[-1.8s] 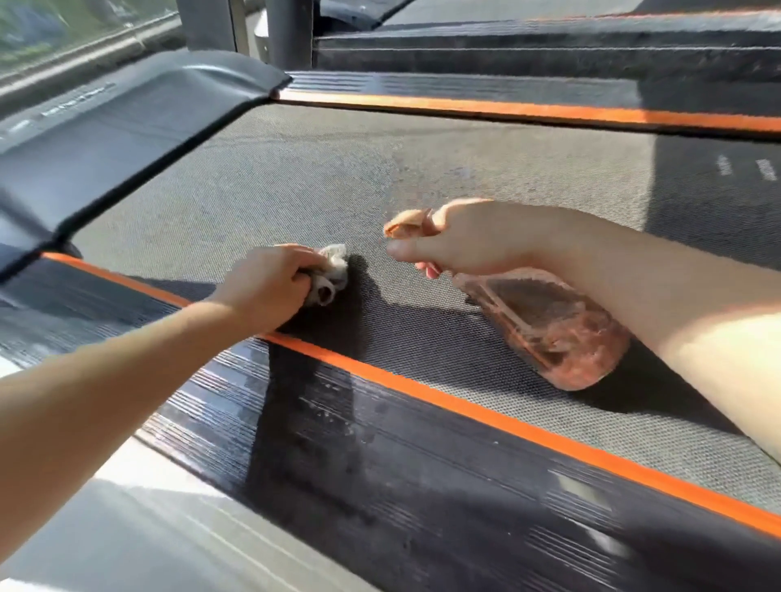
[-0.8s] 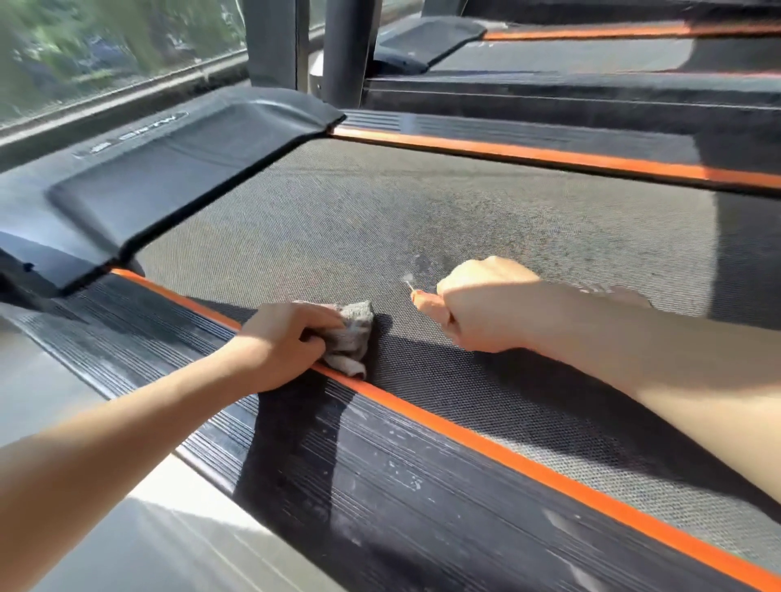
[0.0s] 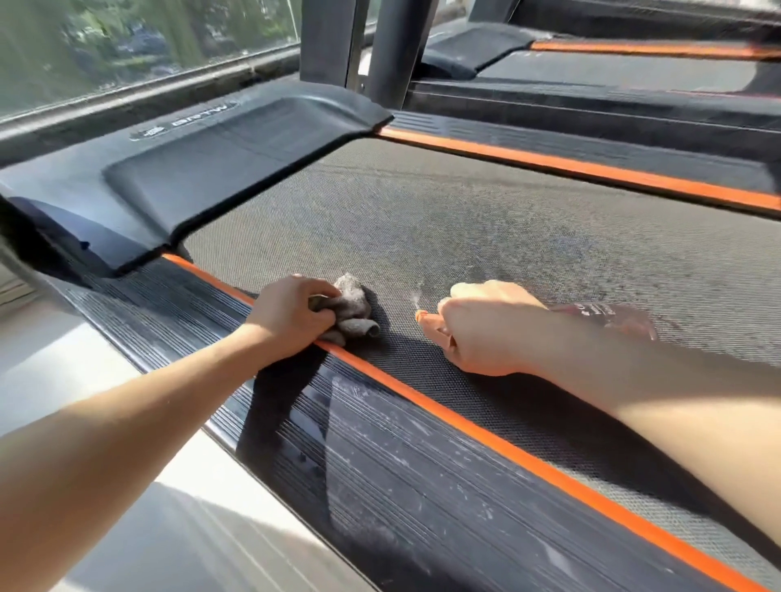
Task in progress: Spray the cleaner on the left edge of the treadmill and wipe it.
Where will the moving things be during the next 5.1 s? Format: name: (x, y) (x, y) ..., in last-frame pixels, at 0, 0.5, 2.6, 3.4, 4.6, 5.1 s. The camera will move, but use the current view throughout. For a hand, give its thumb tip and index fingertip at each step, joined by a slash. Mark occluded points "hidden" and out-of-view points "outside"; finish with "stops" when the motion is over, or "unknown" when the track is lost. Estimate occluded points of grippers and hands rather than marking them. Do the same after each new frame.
gray cleaning cloth: (347, 309) (347, 303) (495, 331) (480, 287) hidden (272, 263)
clear pink spray bottle with orange trigger: (564, 327) (510, 298) (666, 332) (780, 341) (581, 292) (443, 251)
left hand: (326, 312)/(335, 292) (337, 311)/(333, 292) (484, 347)/(509, 309) (463, 293)/(475, 261) unknown
right hand: (433, 327)/(458, 330) (402, 302)/(411, 309) (528, 323)/(541, 332) (576, 318)/(612, 339) (455, 327)/(445, 319) unknown

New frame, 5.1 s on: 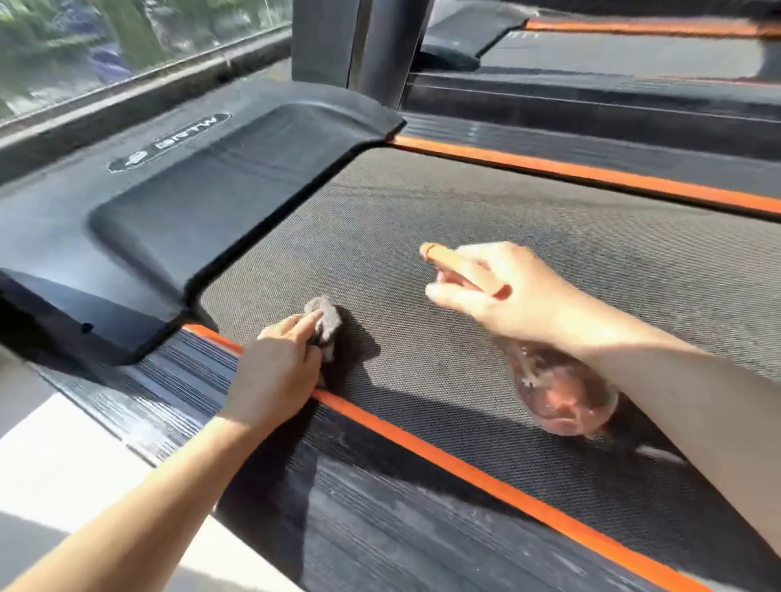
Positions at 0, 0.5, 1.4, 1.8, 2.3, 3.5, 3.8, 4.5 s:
gray cleaning cloth: (322, 327) (319, 319) (251, 358) (208, 307) (211, 313) (310, 341) (290, 292) (178, 364)
clear pink spray bottle with orange trigger: (571, 357) (494, 357) (466, 316) (439, 312) (420, 308) (490, 302) stops
left hand: (311, 347)/(317, 316) (306, 331)/(316, 310) (213, 331)/(233, 337) (185, 279)/(198, 298) (182, 284)/(195, 315) (287, 302)/(308, 287) (220, 263)/(240, 237) (102, 388)/(126, 376)

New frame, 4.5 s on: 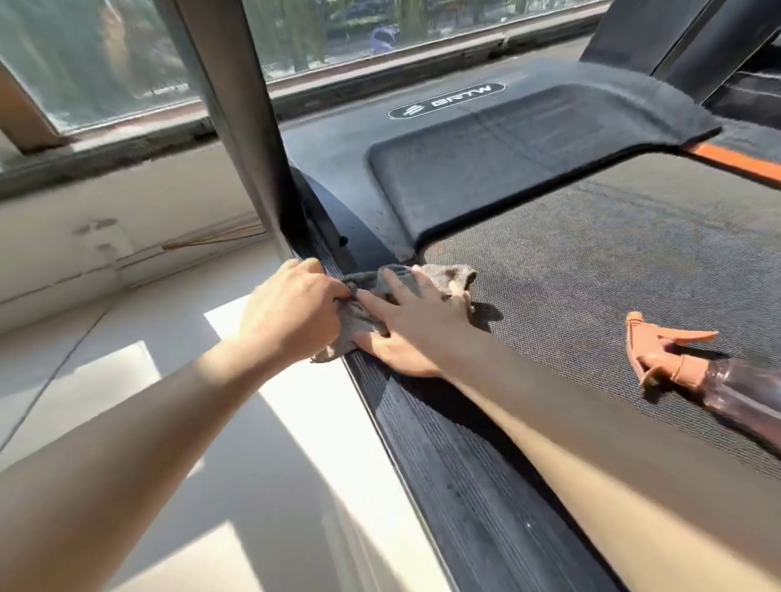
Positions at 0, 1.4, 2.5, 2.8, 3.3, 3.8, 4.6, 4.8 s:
gray cleaning cloth: (390, 305) (405, 300) (389, 238) (386, 274) (368, 242) (360, 222) (380, 220) (415, 271)
left hand: (333, 299)/(349, 296) (390, 311)/(392, 270) (362, 236)/(384, 204) (370, 288)/(385, 254) (357, 252)/(357, 220) (350, 217)/(349, 185) (366, 210)/(376, 176) (401, 273)/(418, 240)
right hand: (351, 333)/(356, 291) (385, 305)/(383, 267) (373, 230)/(369, 202) (377, 296)/(380, 258) (366, 255)/(365, 211) (351, 215)/(358, 186) (370, 220)/(389, 186) (417, 281)/(419, 250)

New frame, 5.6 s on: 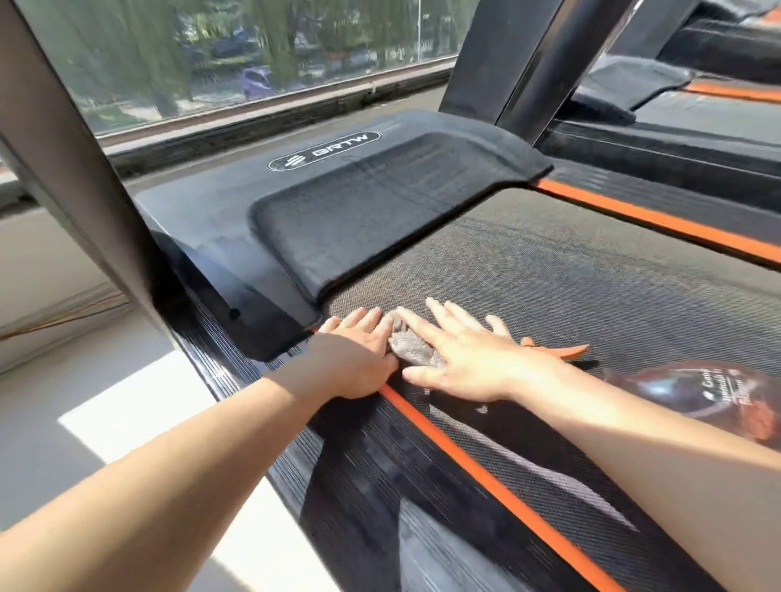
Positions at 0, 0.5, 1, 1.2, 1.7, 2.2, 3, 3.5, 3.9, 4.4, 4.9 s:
gray cleaning cloth: (410, 345) (424, 348) (349, 303) (331, 309) (375, 389) (392, 409) (385, 397) (391, 385) (381, 344) (394, 325) (428, 301)
clear pink spray bottle with orange trigger: (653, 391) (691, 385) (631, 377) (605, 374) (594, 374) (589, 390) (599, 383) (612, 382) (609, 374) (613, 330) (628, 308)
left hand: (397, 349)/(392, 309) (393, 316)/(399, 311) (305, 253)/(306, 292) (302, 259)/(308, 292) (402, 345)/(394, 382) (449, 319)/(448, 340) (431, 380)/(416, 364) (426, 379)/(412, 360) (397, 334)/(386, 314) (407, 311)/(395, 302) (477, 277)/(467, 261)
right hand: (403, 369)/(397, 301) (553, 367)/(559, 338) unknown

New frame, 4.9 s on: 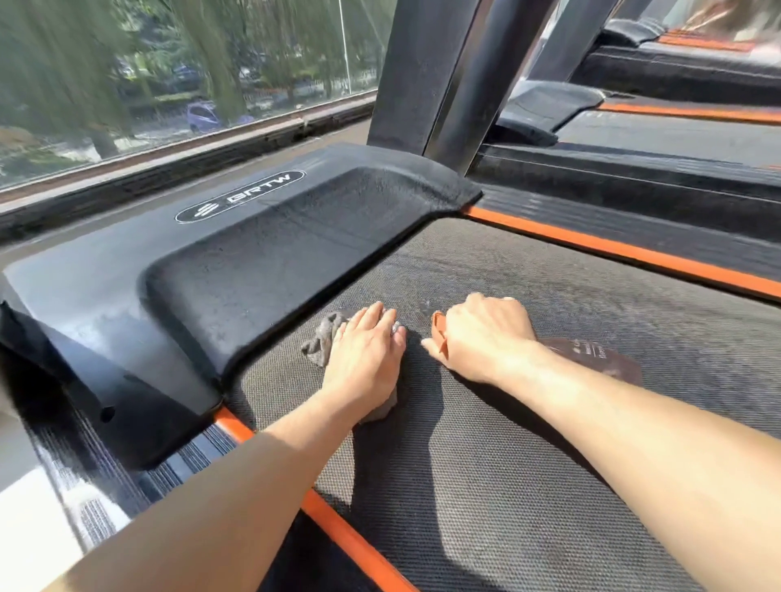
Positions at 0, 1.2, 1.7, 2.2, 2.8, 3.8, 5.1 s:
gray cleaning cloth: (351, 356) (382, 462) (364, 416) (416, 417) (481, 377) (290, 345) (297, 454)
clear pink spray bottle with orange trigger: (549, 354) (634, 466) (661, 509) (562, 391) (618, 352) stops
left hand: (400, 326)/(392, 307) (382, 445)/(383, 402) (353, 355)/(342, 406) (409, 364)/(419, 398) (502, 436)/(519, 389) (312, 418)/(307, 414) (286, 443)/(281, 431)
right hand: (418, 335)/(452, 326) (438, 462)/(489, 402) (489, 382)/(530, 389) (501, 344)/(535, 325) (525, 449)/(551, 478) (290, 365)/(263, 346) (304, 484)/(277, 498)

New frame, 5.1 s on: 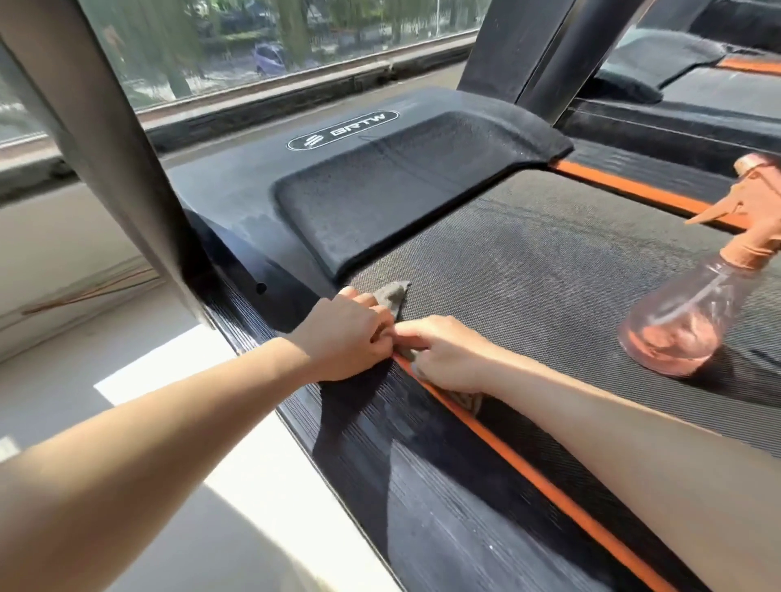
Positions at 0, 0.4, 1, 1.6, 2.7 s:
gray cleaning cloth: (403, 342) (380, 363) (356, 340) (343, 314) (274, 266)
left hand: (392, 333)/(385, 327) (341, 319)/(308, 333) (334, 327)/(316, 323) (304, 233)/(301, 251) (259, 288)/(250, 250)
right hand: (411, 361)/(390, 367) (301, 430)/(297, 361) (327, 371)/(311, 347) (348, 272)/(349, 279) (251, 266)/(252, 220)

